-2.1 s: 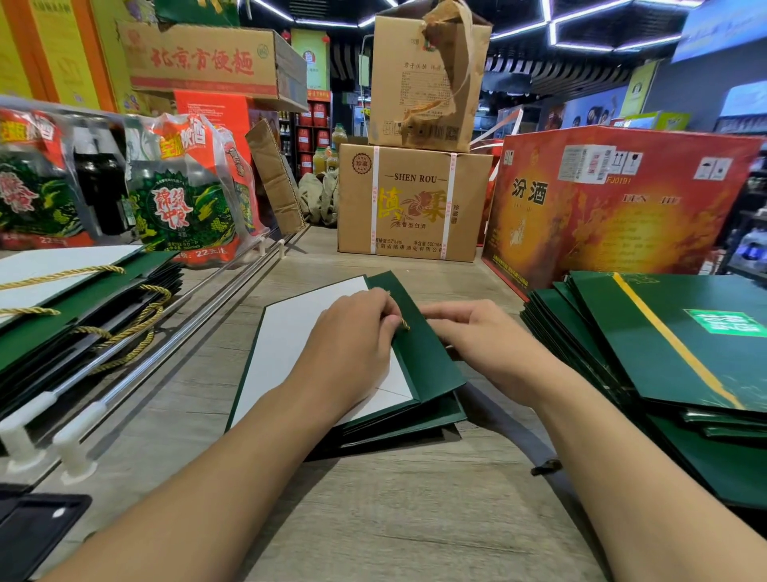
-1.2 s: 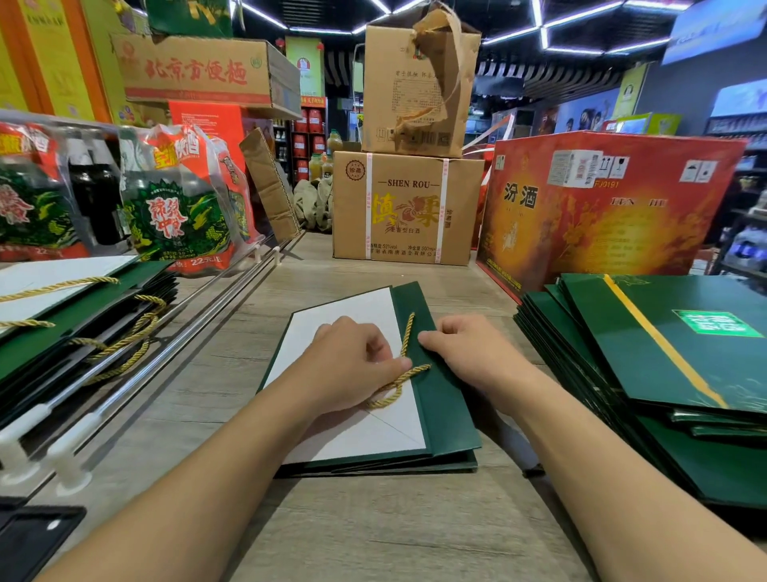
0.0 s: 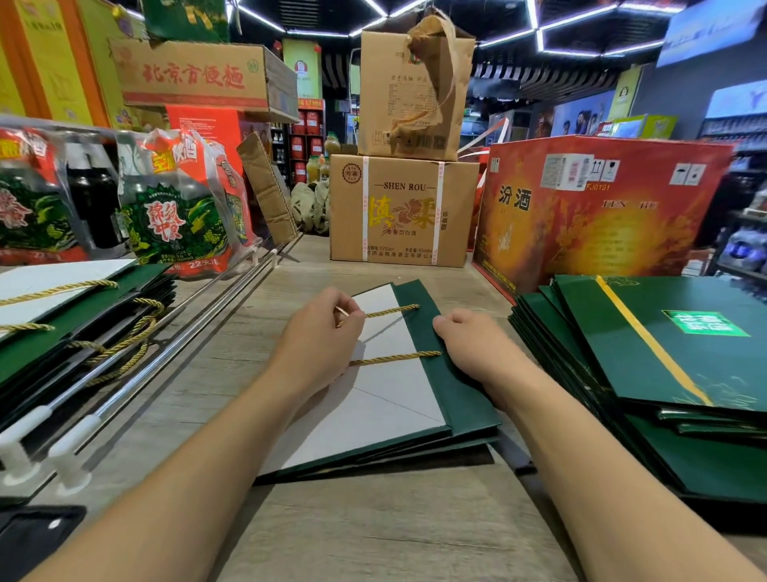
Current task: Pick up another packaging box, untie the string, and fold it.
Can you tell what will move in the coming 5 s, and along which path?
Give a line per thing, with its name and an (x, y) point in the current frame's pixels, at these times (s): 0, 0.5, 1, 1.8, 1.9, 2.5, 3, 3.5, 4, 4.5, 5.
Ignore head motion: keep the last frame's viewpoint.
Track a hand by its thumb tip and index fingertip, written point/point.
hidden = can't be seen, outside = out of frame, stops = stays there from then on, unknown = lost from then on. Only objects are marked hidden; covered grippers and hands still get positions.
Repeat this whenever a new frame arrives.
green paper gift bag with gold rope handles: (381, 378) (395, 333) (362, 280) (367, 370) (365, 372) (366, 376) (361, 364) (375, 329) (364, 327) (217, 265) (102, 275)
left hand: (361, 305)/(361, 311) (432, 387)/(460, 306) (321, 247)/(329, 240) (310, 381)/(278, 342) (342, 362)/(314, 311) (352, 370)/(339, 339) (335, 359)/(271, 339) (328, 332)/(271, 326) (295, 348)/(250, 318) outside outside
right hand: (436, 316)/(434, 338) (461, 290)/(449, 291) (405, 301)/(400, 327) (398, 361)/(425, 356) (379, 350)/(400, 322) (356, 372)/(371, 340) (402, 359)/(419, 358) (408, 332)/(424, 306) (383, 337)/(408, 313) (171, 255)/(215, 238) outside/(20, 274)

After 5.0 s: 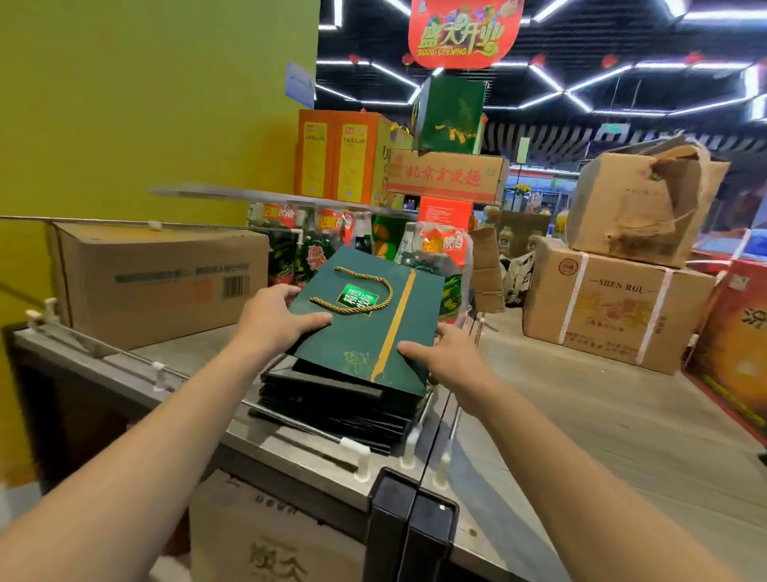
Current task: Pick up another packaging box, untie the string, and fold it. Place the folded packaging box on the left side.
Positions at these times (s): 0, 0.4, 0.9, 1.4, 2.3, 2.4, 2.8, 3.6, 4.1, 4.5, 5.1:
green paper gift bag with gold rope handles: (369, 317) (360, 344) (367, 346) (352, 344) stops
left hand: (335, 314)/(301, 291) (329, 342)/(304, 332) (345, 337)/(318, 337) (499, 377)/(474, 356) outside outside outside outside outside outside outside
right hand: (398, 347)/(408, 333) (386, 364)/(411, 372) (409, 354)/(436, 351) (549, 393)/(572, 376) outside outside outside outside outside outside outside

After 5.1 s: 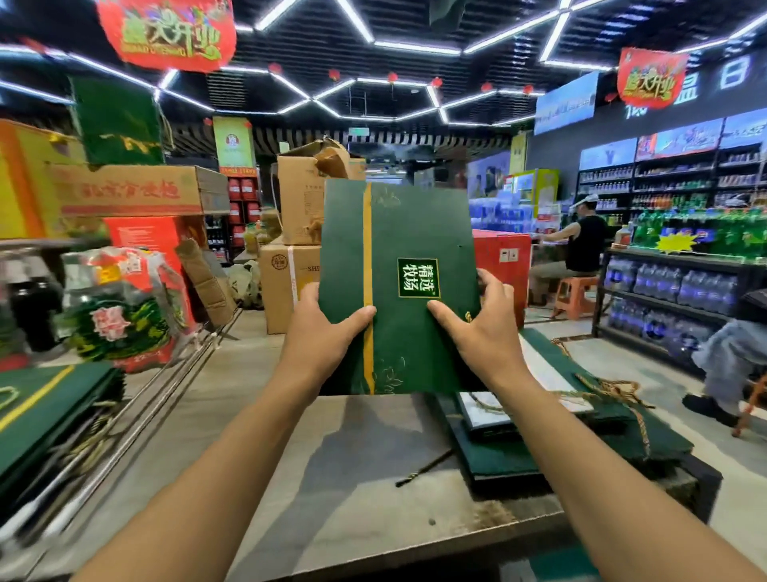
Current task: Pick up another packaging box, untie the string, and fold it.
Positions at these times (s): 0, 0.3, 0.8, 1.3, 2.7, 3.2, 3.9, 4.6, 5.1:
green paper gift bag with gold rope handles: (398, 288) (316, 345) (276, 432) (258, 445) (250, 449) stops
left hand: (372, 307)/(344, 287) (284, 367)/(249, 350) (236, 436)/(197, 423) (236, 430)/(210, 408) (288, 401)/(295, 394) (298, 399)/(297, 386) (272, 397)/(274, 404) (281, 377)/(283, 378) (292, 382)/(293, 381)
right hand: (433, 306)/(471, 271) (342, 355)/(376, 323) (302, 422)/(317, 413) (319, 410)/(320, 415) (301, 400)/(303, 399) (299, 394)/(295, 396) (308, 386)/(304, 394) (301, 383)/(300, 393) (296, 379)/(292, 389)

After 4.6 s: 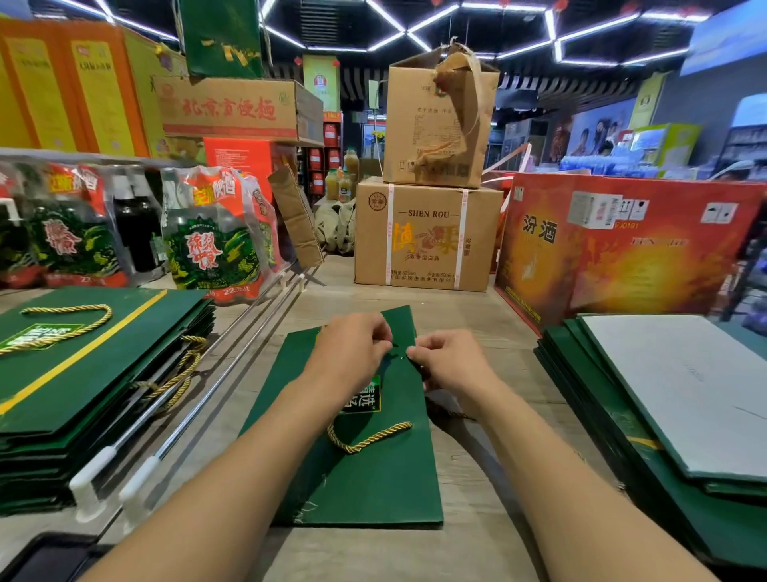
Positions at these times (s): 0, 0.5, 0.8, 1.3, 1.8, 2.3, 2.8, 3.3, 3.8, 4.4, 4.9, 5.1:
green paper gift bag with gold rope handles: (350, 418) (348, 420) (351, 420) (355, 418) (356, 423) (383, 419) (384, 409) (402, 377) (394, 262) (384, 382) (375, 413) (375, 413)
left hand: (388, 340)/(390, 340) (399, 348)/(399, 346) (398, 349)/(399, 349) (399, 348)/(399, 345) (390, 340)/(391, 345) (377, 329)/(374, 337) (358, 345)/(361, 349) (351, 349)/(342, 360) (322, 277)/(319, 269) (330, 313)/(332, 340) (358, 388)/(321, 373) (356, 388)/(330, 365)
right hand: (408, 349)/(406, 361) (403, 344)/(398, 355) (406, 354)/(392, 346) (409, 349)/(395, 343) (404, 342)/(398, 361) (439, 340)/(440, 367) (436, 340)/(434, 360) (469, 314)/(470, 307) (473, 288)/(471, 285) (449, 337)/(445, 340) (439, 380)/(438, 384) (437, 373)/(442, 381)

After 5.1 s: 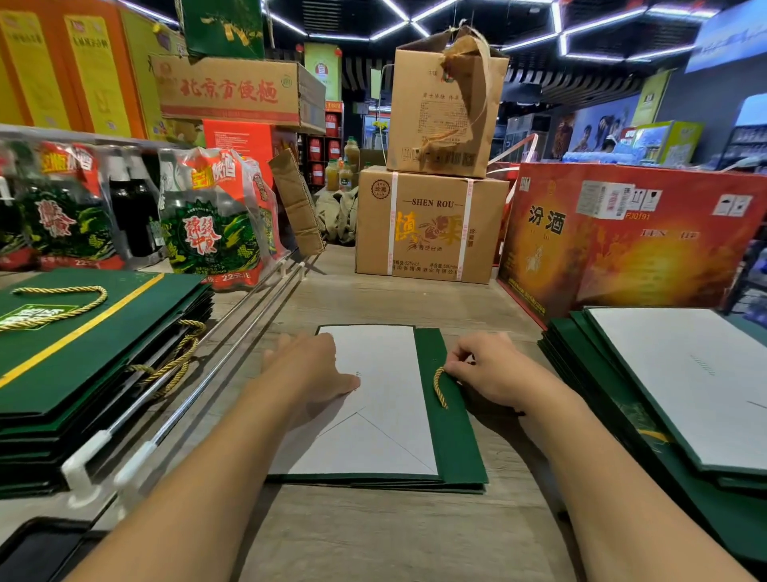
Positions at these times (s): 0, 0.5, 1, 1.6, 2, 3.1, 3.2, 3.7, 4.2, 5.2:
green paper gift bag with gold rope handles: (378, 402) (383, 404) (365, 401) (365, 401) (365, 400) (371, 421) (367, 422) (356, 415) (356, 408) (359, 416)
left hand: (358, 376)/(331, 353) (427, 363)/(430, 354) (426, 359)/(426, 355) (408, 341)/(410, 346) (428, 349)/(424, 328) (403, 355)/(406, 377) (400, 343)/(407, 342) (414, 331)/(415, 329) (405, 322)/(407, 322) (399, 326)/(394, 334)
right hand: (441, 362)/(446, 371) (420, 354)/(424, 355) (425, 361)/(425, 355) (426, 346)/(424, 343) (423, 346)/(413, 345) (430, 356)/(433, 365) (427, 353)/(425, 358) (423, 342)/(420, 347) (419, 339)/(405, 319) (413, 349)/(414, 361)

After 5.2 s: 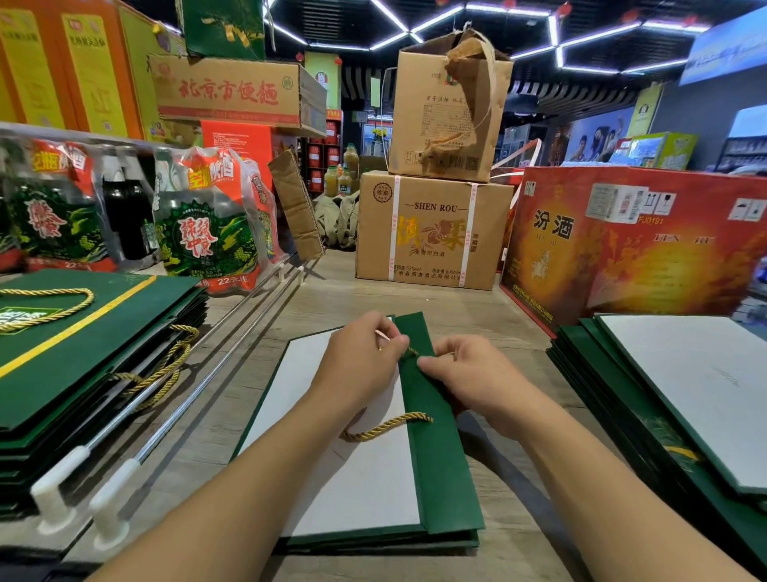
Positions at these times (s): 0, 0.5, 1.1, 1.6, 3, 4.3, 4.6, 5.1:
green paper gift bag with gold rope handles: (362, 430) (390, 416) (425, 396) (417, 303) (398, 382) (400, 332) (338, 293) outside
left hand: (405, 332)/(399, 342) (377, 327)/(376, 342) (512, 477)/(501, 348) (413, 280)/(429, 275) (392, 380)/(382, 352) (349, 349)/(321, 328) (280, 301)/(242, 271) outside
right hand: (419, 357)/(420, 370) (445, 338)/(441, 361) (475, 352)/(474, 366) (487, 306)/(480, 340) (407, 379)/(429, 354) (442, 348)/(460, 328) (377, 330)/(397, 302) (40, 292)/(83, 267)

